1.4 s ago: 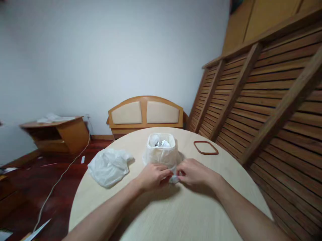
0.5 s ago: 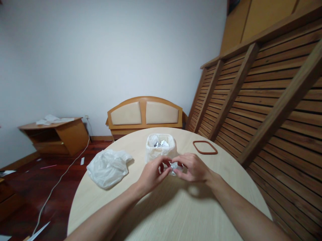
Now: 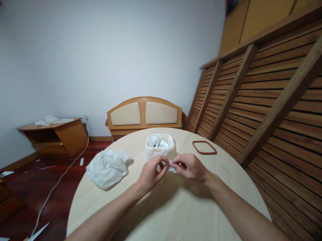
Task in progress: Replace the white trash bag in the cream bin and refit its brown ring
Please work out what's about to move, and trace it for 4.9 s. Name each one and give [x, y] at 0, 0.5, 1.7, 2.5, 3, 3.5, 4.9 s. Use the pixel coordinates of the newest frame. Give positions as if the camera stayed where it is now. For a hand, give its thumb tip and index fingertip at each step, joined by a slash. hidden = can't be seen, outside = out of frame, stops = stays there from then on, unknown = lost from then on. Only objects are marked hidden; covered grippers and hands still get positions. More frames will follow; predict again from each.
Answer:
white trash bag with rubbish: [160, 149] [160, 147] [167, 148] [166, 149] [168, 149] [173, 150] [173, 153]
small cream plastic bin: [160, 153] [160, 153] [167, 159] [169, 161] stops
left hand: [168, 166]/[168, 166] [169, 165]/[168, 169] [153, 150]/[153, 152] [148, 147]/[147, 150] [142, 143]/[140, 146] [159, 158]/[160, 159] [165, 162]/[170, 161]
right hand: [173, 165]/[173, 166] [170, 163]/[169, 164] [172, 157]/[167, 155] [182, 161]/[182, 160] [191, 150]/[191, 151] [194, 143]/[191, 143] [186, 149]/[180, 145]

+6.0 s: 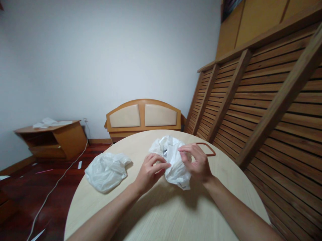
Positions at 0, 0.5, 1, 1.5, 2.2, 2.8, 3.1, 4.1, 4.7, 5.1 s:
white trash bag with rubbish: [172, 159] [176, 164] [177, 165] [174, 162] [172, 158] [170, 153] [170, 149] [170, 148] [171, 149] [174, 152]
left hand: [165, 167]/[171, 166] [172, 177]/[180, 177] [176, 183]/[183, 181] [170, 174]/[177, 173] [167, 167]/[170, 166] [158, 158]/[159, 158] [148, 151]/[149, 150] [133, 144]/[131, 143] [130, 148]/[131, 150] [136, 158]/[137, 163]
right hand: [182, 153]/[178, 153] [176, 151]/[175, 150] [175, 152]/[174, 152] [180, 149]/[179, 150] [184, 155]/[183, 155] [190, 146]/[189, 145] [202, 139]/[201, 139] [214, 136]/[216, 135] [220, 136]/[219, 135] [222, 135]/[221, 135]

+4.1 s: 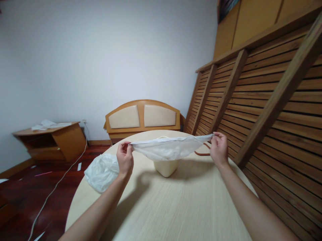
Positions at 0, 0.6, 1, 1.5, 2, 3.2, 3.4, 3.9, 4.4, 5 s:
white trash bag with rubbish: [169, 148] [170, 148] [172, 151] [173, 154] [177, 160] [172, 157] [172, 160] [170, 166] [170, 167] [166, 163]
left hand: [132, 144]/[130, 144] [129, 148]/[129, 150] [134, 158]/[136, 163] [145, 163]/[142, 172] [160, 175]/[152, 185] [148, 153]/[149, 152] [148, 150]/[147, 149] [151, 153]/[148, 150] [153, 154]/[149, 149] [157, 159]/[160, 157]
right hand: [211, 136]/[213, 134] [217, 135]/[216, 134] [219, 135]/[218, 134] [215, 138]/[213, 135] [217, 141]/[212, 138] [170, 179]/[167, 182] [167, 192]/[163, 194] [177, 153]/[175, 149] [183, 144]/[183, 148] [173, 154]/[171, 148]

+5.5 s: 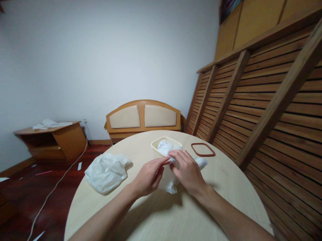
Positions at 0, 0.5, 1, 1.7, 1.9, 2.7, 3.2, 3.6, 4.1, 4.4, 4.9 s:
white trash bag with rubbish: [169, 157] [169, 163] [172, 165] [170, 168] [170, 168] [171, 171] [176, 170] [178, 165] [178, 160] stops
small cream plastic bin: [166, 153] [165, 156] [163, 156] [161, 156] [162, 154] [160, 153] [160, 153] [159, 153] [159, 156] [157, 155] [154, 150]
left hand: [162, 170]/[171, 159] [156, 158]/[158, 149] [156, 158]/[155, 152] [159, 161]/[161, 160] [160, 163]/[163, 163] [158, 162]/[160, 162] [157, 159]/[156, 157] [155, 157]/[152, 154] [154, 157]/[150, 154] [154, 157]/[150, 154] [152, 158]/[152, 157]
right hand: [174, 161]/[167, 156] [179, 158]/[173, 158] [183, 159]/[176, 154] [172, 163]/[173, 148] [168, 166]/[169, 147] [174, 162]/[168, 159] [180, 157]/[172, 154] [183, 154]/[176, 151] [190, 148]/[183, 146] [194, 146]/[188, 143] [195, 146]/[189, 142]

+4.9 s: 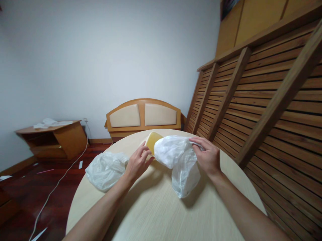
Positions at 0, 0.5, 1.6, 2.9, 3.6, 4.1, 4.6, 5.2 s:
white trash bag with rubbish: [178, 158] [177, 163] [192, 177] [187, 176] [183, 180] [179, 171] [179, 171] [169, 169]
small cream plastic bin: [153, 147] [151, 146] [146, 144] [143, 146] stops
left hand: [151, 156]/[152, 155] [148, 155]/[150, 156] [142, 149]/[141, 147] [173, 183]/[168, 156] [174, 184]/[172, 159] [160, 163]/[159, 153] [163, 173]/[163, 157] [155, 162]/[157, 157]
right hand: [194, 143]/[188, 140] [187, 149]/[180, 149] [187, 153]/[180, 154] [182, 155]/[175, 154] [176, 160]/[169, 160] [182, 154]/[173, 152] [183, 165]/[173, 147] [193, 147]/[191, 144]

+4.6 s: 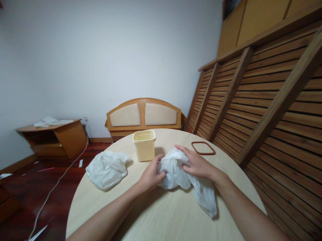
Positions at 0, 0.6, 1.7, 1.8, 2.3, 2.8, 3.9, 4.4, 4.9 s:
white trash bag with rubbish: [180, 171] [170, 168] [167, 164] [167, 163] [167, 164] [164, 165] [168, 166] [168, 164] [168, 163]
left hand: [164, 172]/[164, 156] [156, 162]/[158, 157] [161, 167]/[157, 154] [160, 164]/[156, 153] [160, 162]/[157, 152] [152, 167]/[152, 157] [157, 175]/[158, 156] [155, 162]/[154, 153] [162, 177]/[162, 159]
right hand: [184, 165]/[174, 146] [195, 147]/[192, 144] [183, 161]/[183, 164] [188, 162]/[187, 164] [181, 157]/[180, 159] [186, 158]/[178, 153] [182, 173]/[180, 174] [185, 169]/[182, 161] [173, 177]/[171, 154]

